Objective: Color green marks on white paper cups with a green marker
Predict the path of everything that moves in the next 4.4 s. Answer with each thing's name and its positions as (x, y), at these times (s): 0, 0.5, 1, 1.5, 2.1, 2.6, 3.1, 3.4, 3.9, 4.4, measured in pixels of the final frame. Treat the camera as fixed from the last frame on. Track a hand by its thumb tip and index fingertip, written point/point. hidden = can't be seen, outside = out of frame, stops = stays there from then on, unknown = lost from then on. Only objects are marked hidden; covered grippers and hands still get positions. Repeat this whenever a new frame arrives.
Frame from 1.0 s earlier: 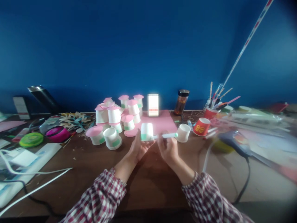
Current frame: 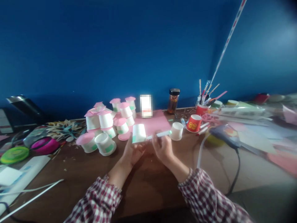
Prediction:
green marker: (161, 134) (164, 133) (164, 131) (162, 133) (162, 134) (162, 136) (184, 130) (183, 122) (180, 125) (187, 122)
white paper cup with green marks: (139, 133) (139, 134) (139, 134) (80, 132) (96, 134) (111, 142) (115, 142) (113, 142) (106, 146) (106, 146)
left hand: (136, 133)/(143, 132) (137, 133)/(141, 130) (133, 135)/(139, 132) (72, 135)/(77, 131) (95, 138)/(92, 132) (115, 147)/(109, 136) (121, 146)/(103, 135) (117, 146)/(104, 136) (142, 150)/(138, 137) (181, 142)/(176, 130)
right hand: (154, 135)/(153, 140) (159, 132)/(157, 136) (161, 129)/(159, 133) (158, 131)/(155, 136) (156, 133)/(155, 137) (156, 132)/(153, 129) (173, 126)/(174, 121) (175, 124)/(178, 117) (175, 129)/(175, 121) (180, 129)/(180, 120)

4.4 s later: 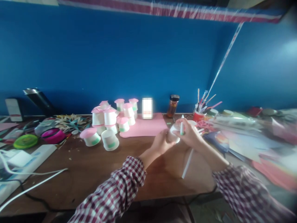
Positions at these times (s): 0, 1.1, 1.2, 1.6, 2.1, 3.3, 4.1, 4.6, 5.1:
green marker: (182, 126) (181, 125) (179, 125) (193, 116) hidden (208, 123) (158, 135) (161, 134) (164, 133)
white paper cup: (174, 133) (168, 131) (167, 131) (180, 123) hidden (189, 127) (150, 144) (151, 142) (145, 135)
white paper cup: hidden hidden hidden (155, 142) (180, 138) (180, 134) (178, 135) stops
left hand: (176, 143)/(172, 132) (166, 133)/(170, 134) (164, 133)/(169, 133) (150, 142)/(152, 142) (172, 136)/(174, 136) (182, 142)/(174, 130) (144, 137)/(150, 137) (146, 138)/(153, 139) (138, 134)/(145, 138)
right hand: (175, 131)/(176, 123) (174, 123)/(175, 121) (172, 121)/(173, 121) (187, 111)/(187, 111) unknown

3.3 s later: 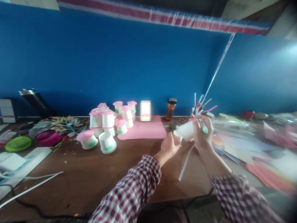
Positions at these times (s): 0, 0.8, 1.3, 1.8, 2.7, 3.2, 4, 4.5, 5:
green marker: (203, 126) (156, 138) (159, 137) (161, 136) (157, 139) (157, 141) stops
white paper cup: (186, 131) (148, 147) (150, 145) (143, 138) (139, 135) (139, 138) stops
left hand: (179, 145)/(172, 133) (142, 140)/(148, 140) (144, 141)/(150, 142) (136, 137)/(143, 141) (134, 135)/(139, 135) stops
right hand: (194, 120)/(195, 119) (150, 135)/(150, 131) (154, 134)/(153, 131) (156, 135)/(157, 129) (152, 139)/(151, 138) (149, 141)/(149, 140) (146, 143)/(145, 142) stops

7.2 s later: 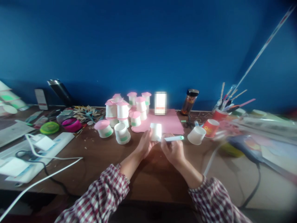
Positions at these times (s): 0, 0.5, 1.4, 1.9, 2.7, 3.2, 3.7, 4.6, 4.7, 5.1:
green marker: (173, 139) (175, 138) (176, 137) (177, 137) (178, 136) (176, 134) (177, 139) stops
right hand: (163, 139)/(161, 141) (165, 137)/(163, 136) (166, 136)/(165, 138) (168, 136)/(166, 137) (168, 135)/(167, 137) (167, 136)/(165, 141) (170, 135)/(168, 132) (171, 136)/(169, 131) (171, 136)/(169, 131) (169, 135)/(168, 132)

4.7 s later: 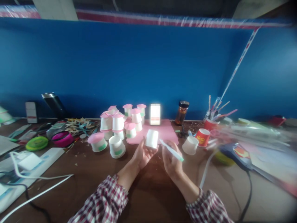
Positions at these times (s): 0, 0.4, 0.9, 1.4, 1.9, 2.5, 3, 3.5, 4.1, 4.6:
left hand: (144, 136)/(152, 137) (144, 136)/(153, 138) (144, 137)/(152, 137) (146, 138)/(152, 138) (147, 138)/(153, 138) (149, 139)/(153, 139) (150, 140)/(154, 138) (148, 139)/(153, 138) stops
right hand: (165, 147)/(163, 142) (164, 147)/(162, 144) (163, 148)/(162, 146) (161, 150)/(160, 148) (160, 149)/(158, 150) (161, 148)/(159, 147) (161, 148)/(159, 148) (162, 148)/(160, 148) stops

